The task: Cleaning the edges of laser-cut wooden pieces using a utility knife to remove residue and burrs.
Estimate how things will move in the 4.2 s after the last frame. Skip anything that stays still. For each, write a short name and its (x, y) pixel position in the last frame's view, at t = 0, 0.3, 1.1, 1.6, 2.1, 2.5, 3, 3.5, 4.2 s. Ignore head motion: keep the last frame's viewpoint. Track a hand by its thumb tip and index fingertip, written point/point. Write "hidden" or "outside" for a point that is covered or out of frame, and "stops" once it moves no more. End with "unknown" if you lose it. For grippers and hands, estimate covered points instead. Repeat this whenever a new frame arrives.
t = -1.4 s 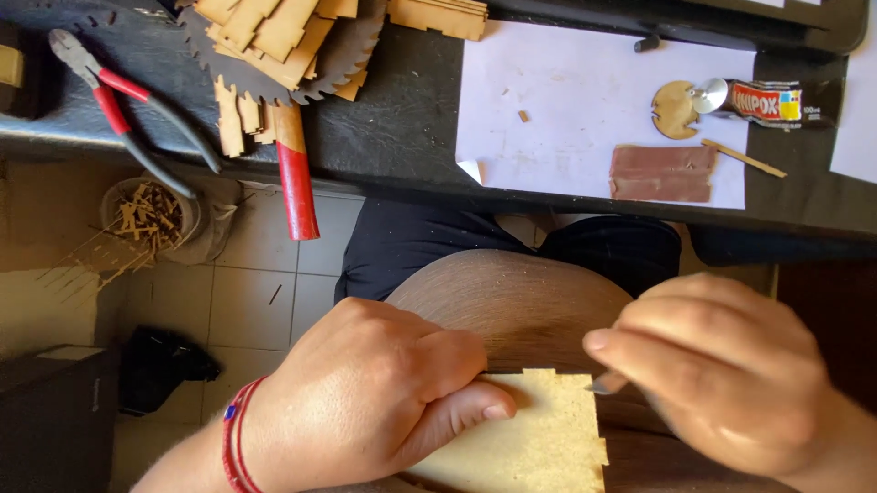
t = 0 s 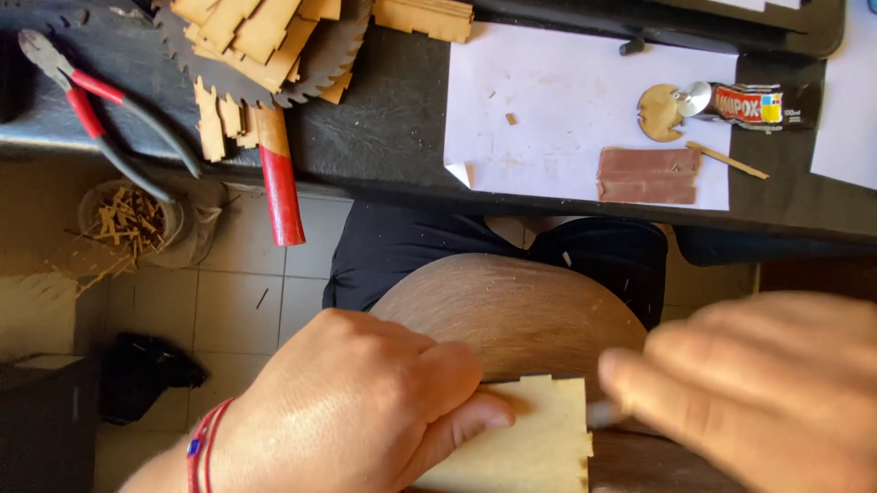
laser-cut wooden panel: (518, 441) (520, 443) (521, 446) (541, 440) (552, 380) (495, 405) (496, 412) (484, 404) (485, 405)
yellow utility knife: (610, 411) (604, 440) (637, 366) (719, 401) (732, 383) (676, 392) (616, 402) (647, 403) (643, 406)
left hand: (508, 419)/(423, 410) (510, 419)/(427, 406) (504, 429)/(430, 404) (521, 462)/(433, 406) (450, 336)/(449, 340) (490, 280)/(484, 305) (501, 312)/(496, 320) (499, 299)/(465, 321) (503, 301)/(469, 321)
right hand: (654, 464)/(615, 356) (625, 419)/(611, 399) (632, 434)/(611, 396) (664, 446)/(622, 389) (665, 399)/(676, 390) (606, 346)/(585, 342) (581, 472)/(569, 431) (581, 440)/(572, 414) (570, 452)/(580, 409)

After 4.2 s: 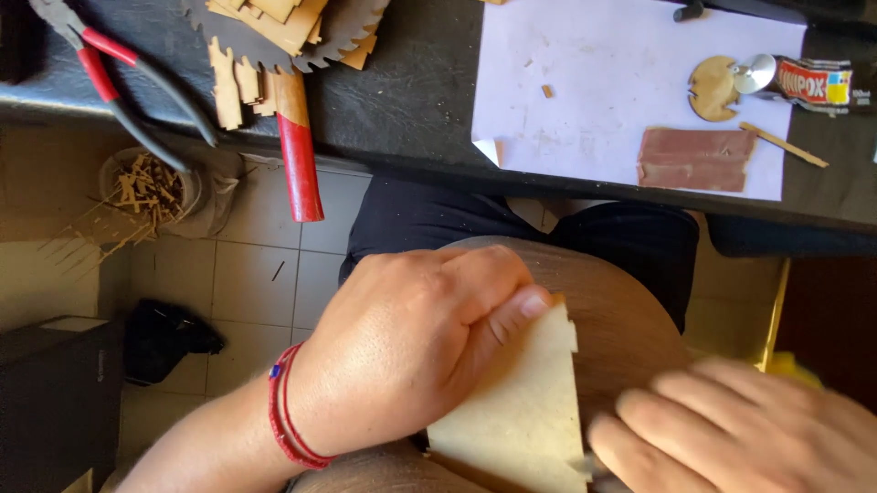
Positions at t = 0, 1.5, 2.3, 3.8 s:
laser-cut wooden panel: (514, 408) (528, 395) (534, 426) (537, 441)
yellow utility knife: (685, 416) (700, 371) (725, 299) (718, 359)
left hand: (538, 297)/(497, 316) (518, 293)/(499, 304) (551, 317)/(514, 325) (573, 329)/(507, 332)
right hand: (602, 460)/(611, 414) (640, 416)/(630, 397) (641, 334)/(611, 311) (730, 443)/(656, 337)

